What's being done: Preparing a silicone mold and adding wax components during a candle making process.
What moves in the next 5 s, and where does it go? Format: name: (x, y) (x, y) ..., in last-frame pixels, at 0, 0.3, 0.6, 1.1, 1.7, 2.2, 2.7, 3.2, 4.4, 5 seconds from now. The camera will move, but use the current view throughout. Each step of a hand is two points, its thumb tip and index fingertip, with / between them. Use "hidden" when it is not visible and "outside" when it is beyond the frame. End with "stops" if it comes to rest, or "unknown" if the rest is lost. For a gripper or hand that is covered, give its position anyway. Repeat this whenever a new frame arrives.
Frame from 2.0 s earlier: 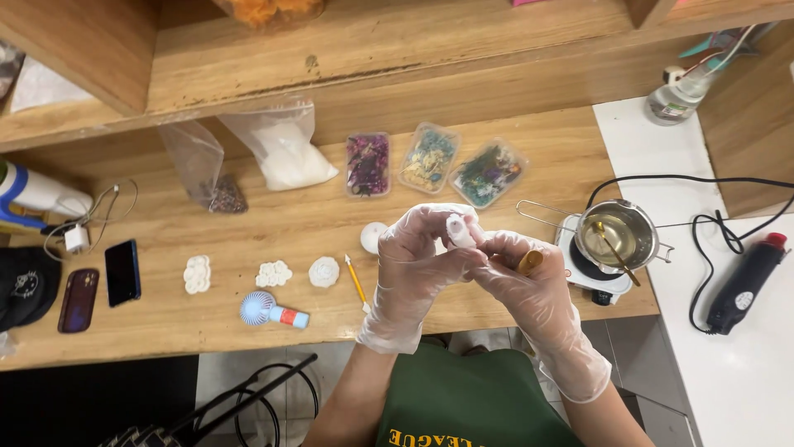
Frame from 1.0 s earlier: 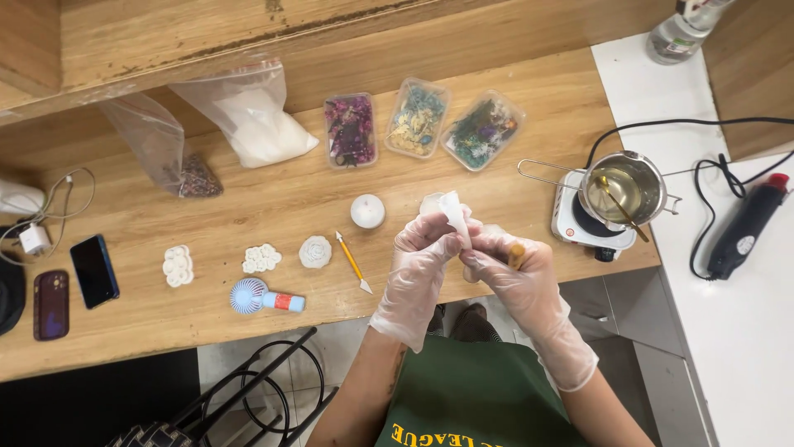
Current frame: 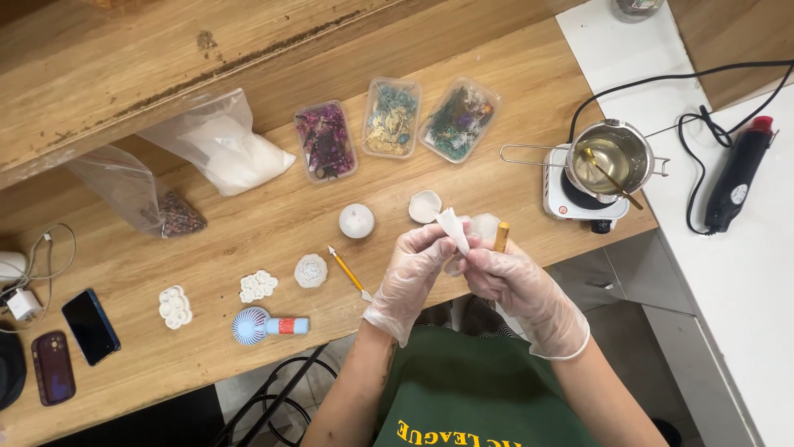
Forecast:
small white cone-shaped tube: (453, 230) (453, 232) (446, 213) (459, 168) (452, 188) stops
wooden-handled awl: (501, 237) (503, 240) (533, 237) (534, 253) (509, 193) stops
round white cup-shaped mold: (424, 206) (424, 206) (424, 206) (424, 206) (424, 206) (432, 207) (502, 205) (556, 189) (576, 165) (608, 145)
long gold spoon: (612, 179) (612, 179) (612, 179) (612, 179) (612, 179) (612, 179) (636, 175) (643, 170) (664, 159) (687, 161)
left hand: (449, 241)/(463, 227) (456, 245)/(464, 244) (451, 220)/(454, 218) (463, 174)/(456, 167) (375, 223)/(370, 214) (440, 223)/(418, 198) (495, 198)/(497, 184) (530, 163)/(559, 179) (553, 152)/(571, 154) (584, 131)/(588, 140)
right hand: (476, 251)/(457, 240) (483, 254)/(472, 252) (510, 244)/(489, 254) (528, 269)/(524, 266) (520, 225)/(540, 198) (629, 216)/(669, 224) (655, 196)/(654, 191) (657, 187)/(647, 180) (706, 182)/(697, 176) (720, 185)/(710, 177)

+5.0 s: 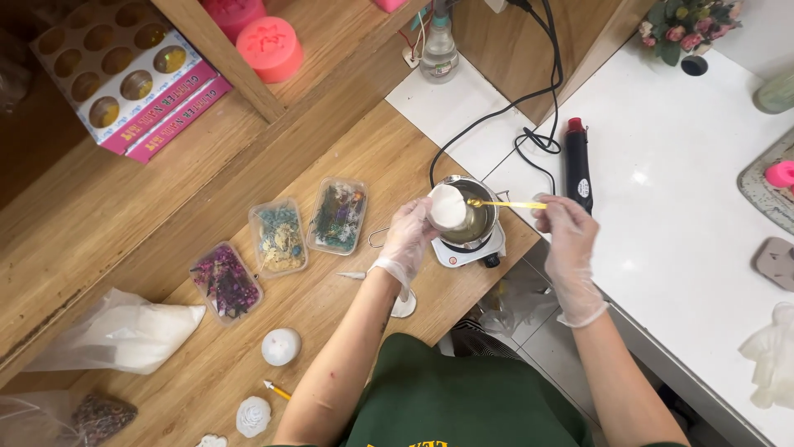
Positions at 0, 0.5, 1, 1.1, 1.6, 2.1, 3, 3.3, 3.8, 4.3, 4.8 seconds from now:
round white cup-shaped mold: (447, 206) (429, 209) (444, 202) (442, 201) (433, 204) (445, 200) (438, 200) (452, 198) (452, 195) (447, 202) (445, 207)
long gold spoon: (507, 204) (495, 207) (503, 189) (507, 196) (489, 209) (490, 192) (503, 199) (497, 196) (499, 205) (505, 202) (495, 200)
left hand: (426, 198)/(436, 200) (411, 199)/(421, 202) (425, 200)/(433, 194) (423, 200)/(429, 193) (415, 205)/(411, 188) (431, 208)/(430, 185) (422, 193)/(424, 190) (437, 193)/(439, 188) stops
right hand: (550, 204)/(540, 199) (534, 209)/(524, 204) (556, 194)/(545, 186) (550, 198)/(540, 193) (525, 206)/(517, 203) (535, 192)/(524, 188) (547, 202)/(539, 197) (543, 193)/(532, 191) stops

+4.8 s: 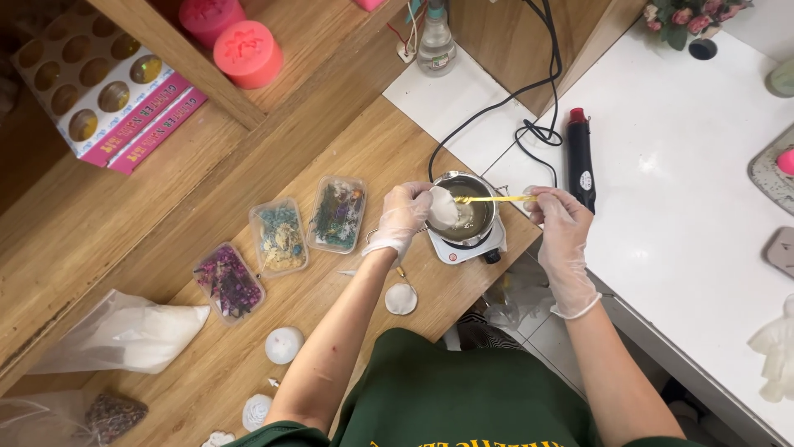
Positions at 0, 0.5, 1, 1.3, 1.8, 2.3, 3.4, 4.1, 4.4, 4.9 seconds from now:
round white cup-shaped mold: (442, 206) (455, 202) (456, 192) (450, 189) (442, 204) (445, 211) stops
long gold spoon: (494, 199) (494, 203) (493, 200) (519, 193) (492, 207) (485, 196) (487, 200) (487, 199) (477, 199) (495, 199)
left hand: (427, 193)/(434, 189) (434, 200)/(443, 186) (445, 206)/(446, 171) (435, 201)/(439, 163) (425, 194)/(433, 189) (434, 196)/(440, 195) (434, 185)/(437, 193) (440, 184)/(440, 198) stops
right hand: (543, 195)/(532, 193) (542, 198)/(531, 194) (537, 195)/(525, 192) (568, 192)/(556, 188) (521, 202)/(511, 201) (528, 194)/(519, 191) (517, 197)/(509, 193) (530, 193)/(519, 190) (521, 195)/(510, 190) (542, 192)/(529, 190)

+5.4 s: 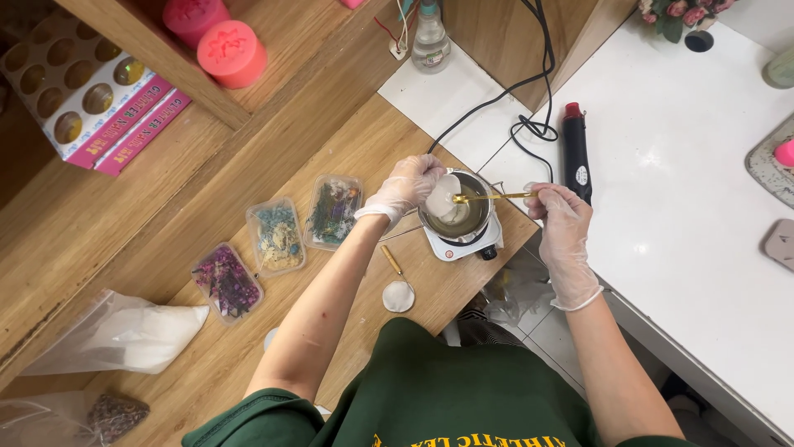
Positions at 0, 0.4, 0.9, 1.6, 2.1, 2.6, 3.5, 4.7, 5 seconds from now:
round white cup-shaped mold: (444, 197) (444, 197) (442, 192) (446, 185) (440, 180) (439, 182) (442, 183) (452, 179) (452, 175)
left hand: (442, 170)/(443, 175) (446, 179)/(443, 175) (435, 177)/(434, 165) (425, 178)/(434, 158) (419, 183)/(435, 153) (421, 184)/(429, 156) (418, 193)/(437, 155) (438, 190)/(441, 160) (433, 189)/(441, 159)
right hand: (545, 192)/(534, 188) (510, 192)/(501, 189) (529, 184)/(517, 178) (532, 184)/(520, 179) (526, 197)/(516, 194) (547, 188)/(535, 185) (521, 188)/(511, 185) (525, 181)/(511, 177) (542, 182)/(530, 179)

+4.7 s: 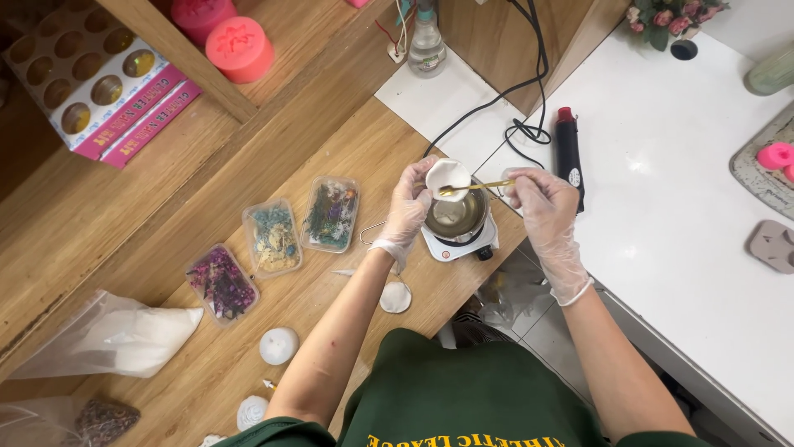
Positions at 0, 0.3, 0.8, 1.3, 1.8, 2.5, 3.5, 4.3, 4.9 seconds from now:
long gold spoon: (478, 186) (494, 188) (483, 196) (501, 189) (493, 187) (489, 195) (491, 172) (496, 182) (510, 187)
left hand: (435, 191)/(438, 161) (429, 190)/(437, 160) (440, 192)/(453, 164) (431, 188)/(437, 162) (436, 185)/(443, 160) (425, 185)/(430, 158) (438, 193)/(438, 166) (439, 195)/(443, 178) (435, 190)/(436, 162)
right hand: (520, 181)/(507, 177) (536, 181)/(525, 179) (509, 198)/(501, 193) (548, 185)/(536, 182) (539, 181)/(529, 178) (513, 195)/(505, 191) (540, 177)/(529, 172) (545, 184)/(533, 180) (554, 190)/(545, 185)

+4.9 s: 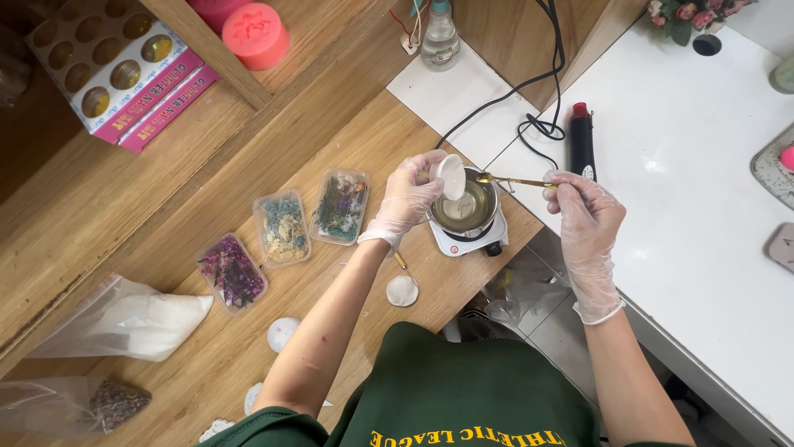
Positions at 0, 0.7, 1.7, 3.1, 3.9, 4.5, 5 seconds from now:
long gold spoon: (516, 181) (487, 193) (503, 171) (490, 175) (499, 195) (493, 195) (491, 169)
left hand: (440, 183)/(442, 155) (437, 188)/(453, 158) (438, 188)/(436, 161) (448, 187)/(442, 158) (445, 189)/(440, 164) (441, 194)/(436, 167) (434, 192)/(431, 176)
right hand: (561, 185)/(552, 180) (513, 190)/(504, 187) (550, 172)/(537, 168) (535, 174)/(523, 168) (531, 195)/(520, 189) (531, 193)/(521, 191) (540, 166)/(527, 162)

